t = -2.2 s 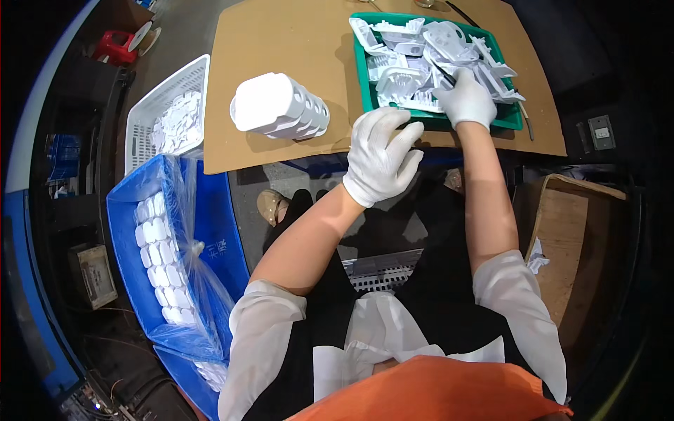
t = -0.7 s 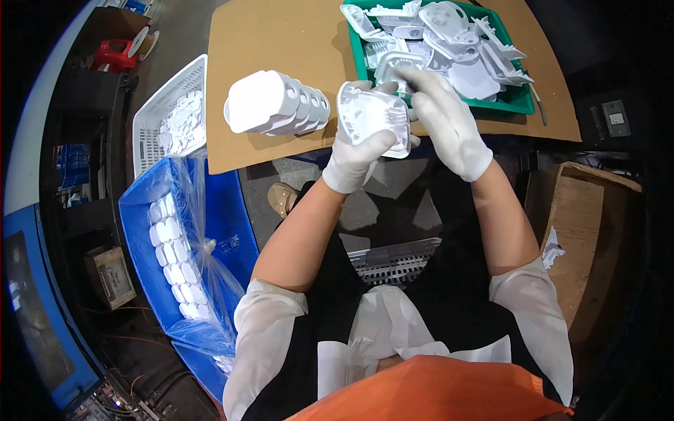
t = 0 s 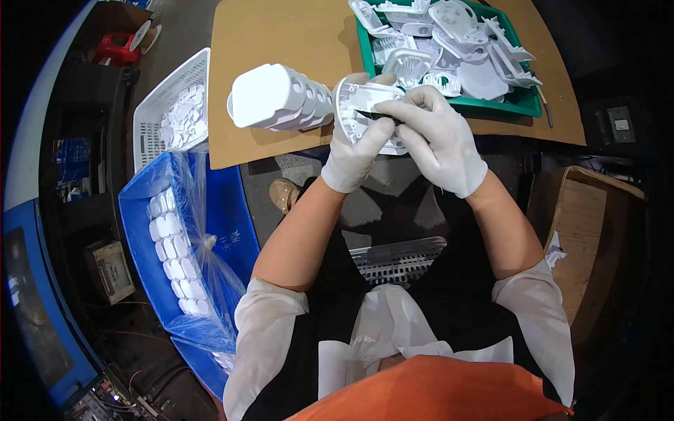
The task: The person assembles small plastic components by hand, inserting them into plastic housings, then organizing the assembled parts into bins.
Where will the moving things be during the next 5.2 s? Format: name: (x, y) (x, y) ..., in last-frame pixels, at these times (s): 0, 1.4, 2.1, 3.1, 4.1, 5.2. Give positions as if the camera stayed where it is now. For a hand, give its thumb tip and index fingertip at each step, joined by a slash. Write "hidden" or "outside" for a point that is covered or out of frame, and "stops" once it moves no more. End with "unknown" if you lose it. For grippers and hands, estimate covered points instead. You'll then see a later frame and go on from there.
white plastic housing: (366, 112) (367, 111) (370, 113) (278, 106) (259, 86) (249, 93)
white plastic housing: (406, 65) (406, 65) (406, 65) (406, 65) (409, 69) (432, 61)
black trimming knife: (377, 116) (377, 118) (407, 112) (359, 93) (425, 54) (487, 69)
left hand: (388, 123)/(368, 76) (390, 126)/(360, 79) (406, 132)/(364, 75) (239, 122)/(226, 110) (218, 92)/(211, 86) (405, 128)/(362, 70)
right hand: (409, 132)/(388, 108) (407, 131)/(384, 111) (414, 122)/(398, 103) (322, 103)/(317, 79) (430, 67)/(429, 47) (457, 56)/(456, 48)

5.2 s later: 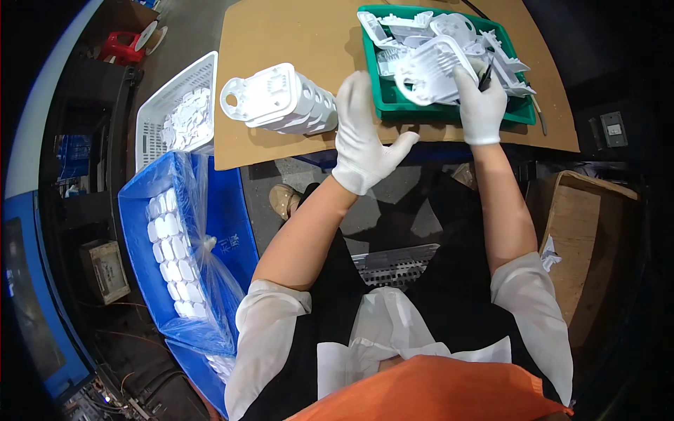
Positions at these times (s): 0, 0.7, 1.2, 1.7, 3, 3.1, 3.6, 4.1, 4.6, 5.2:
white plastic housing: (434, 72) (370, 99) (366, 100) (365, 97) (361, 95) (361, 94) (362, 94) (368, 107) (357, 116) (359, 144)
black trimming knife: (485, 79) (383, 114) (373, 119) (373, 114) (381, 109) (380, 109) (390, 109) (429, 109) (409, 86) (408, 114)
left hand: (407, 134)/(369, 78) (404, 135)/(343, 82) (394, 126)/(340, 81) (393, 121)/(337, 83) (403, 128)/(334, 87) (403, 127)/(334, 87) (378, 120)/(328, 85) (411, 168)/(328, 94) (354, 142)/(337, 114) (370, 140)/(353, 129)
right hand: (457, 67)/(457, 60) (407, 123)/(391, 94) (403, 129)/(382, 109) (403, 125)/(385, 106) (410, 125)/(392, 102) (409, 124)/(391, 101) (407, 120)/(394, 99) (419, 109)/(413, 78) (394, 87)/(367, 93) (384, 117)/(371, 108)

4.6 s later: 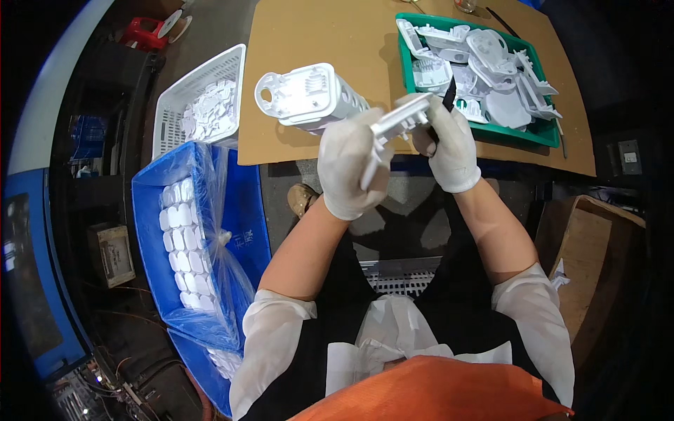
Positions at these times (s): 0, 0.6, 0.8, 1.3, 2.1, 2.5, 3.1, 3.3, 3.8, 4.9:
white plastic housing: (394, 126) (393, 154) (368, 139) (311, 74) (299, 82) hidden hidden hidden hidden hidden
stack of white plastic housings: (320, 103) (320, 103) (320, 103) (320, 99) (310, 99) (312, 97) (320, 98) (324, 93) (352, 74) (332, 96)
black trimming knife: (447, 101) (445, 129) (440, 139) (381, 90) (368, 67) (386, 80) (390, 79) (391, 79) hidden hidden
left hand: (388, 151)/(377, 123) (405, 152)/(392, 139) (384, 136)/(366, 123) (252, 120)/(241, 96) (276, 118)/(266, 83) (266, 110)/(273, 78) (259, 112)/(284, 94) (270, 103)/(298, 88) (294, 90)/(320, 80) (267, 114)/(305, 99)
right hand: (431, 101)/(402, 104) (420, 130)/(408, 119) (405, 134)/(391, 122) (358, 71)/(358, 72) (340, 72)/(344, 70) (369, 80)/(383, 70) (373, 79)/(382, 70) (369, 74)/(368, 79) (395, 68)/(376, 76) (355, 74)/(345, 86)

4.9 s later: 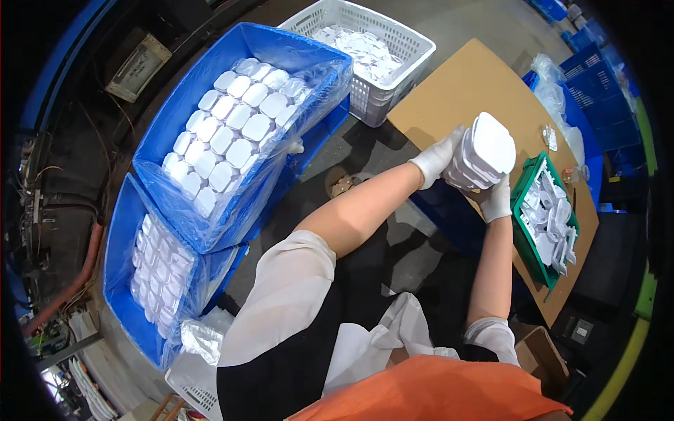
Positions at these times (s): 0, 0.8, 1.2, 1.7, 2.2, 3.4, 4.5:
stack of white plastic housings: (481, 153) (305, 76) (280, 62) (303, 78) (306, 85) (284, 77) (269, 71)
left hand: (461, 124)/(468, 136) (255, 64)/(291, 72) (240, 65)/(265, 65) (279, 81)/(295, 79) (283, 87)/(298, 80) (257, 73)/(275, 64) (259, 67)/(262, 71)
right hand: (507, 159)/(486, 153) (323, 58)/(305, 68) (295, 43)/(282, 57) (310, 84)/(297, 75) (311, 86)/(300, 81) (275, 52)/(283, 67) (266, 58)/(262, 68)

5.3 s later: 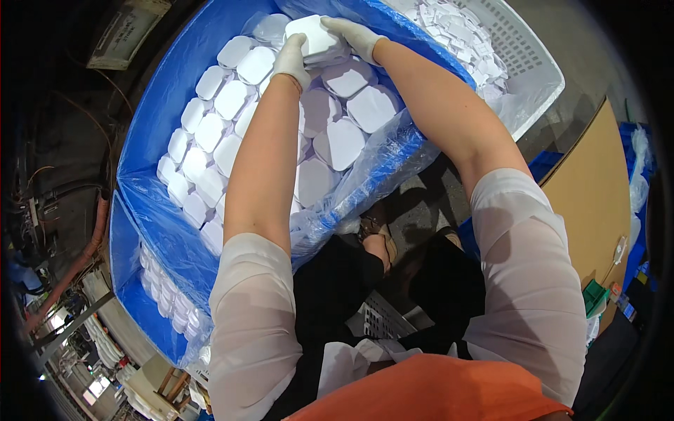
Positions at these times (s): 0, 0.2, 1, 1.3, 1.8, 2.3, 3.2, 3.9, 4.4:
stack of white plastic housings: (315, 41) (323, 39) (313, 30) (276, 20) (282, 29) (286, 26) (275, 21) (300, 24) (300, 24)
left hand: (304, 34)/(303, 35) (313, 33)/(313, 35) (297, 22)/(305, 29) (262, 14)/(269, 19) (275, 23)/(278, 29) (266, 27)/(272, 28) (258, 31)/(262, 33) (366, 92)/(367, 67) (380, 117)/(373, 74)
right hand: (321, 18)/(317, 30) (322, 21)/(325, 30) (323, 18)/(331, 4) outside (304, 4)/(308, 0) (305, 4)/(311, 5) (295, 16)/(301, 11) outside (308, 7)/outside

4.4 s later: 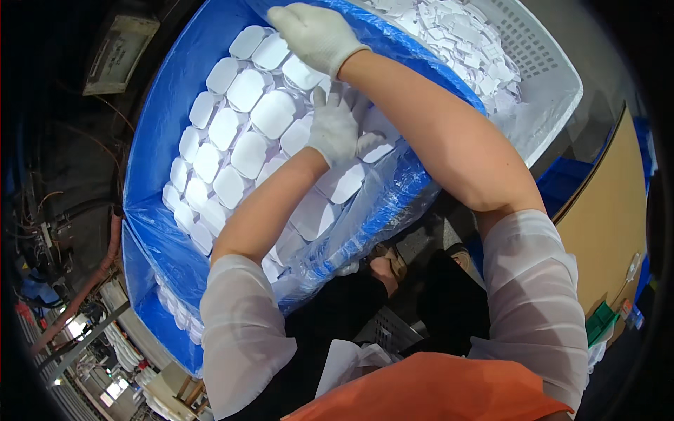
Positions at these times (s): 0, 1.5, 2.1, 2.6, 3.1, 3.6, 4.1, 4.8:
clear plastic bag: hidden (648, 251) (648, 251) (648, 251) (648, 251) (644, 233) (638, 214) (640, 241)
left hand: (378, 138)/(368, 91) (329, 218)/(316, 208) (411, 237)/(399, 194) (616, 243)/(630, 231) (610, 248)/(623, 229) (604, 253)/(617, 230) stops
right hand: (282, 27)/(283, 18) (519, 406)/(524, 398) (478, 413)/(489, 412) (469, 408)/(468, 405) (548, 395)/(553, 392) (645, 220)/(642, 222) unknown

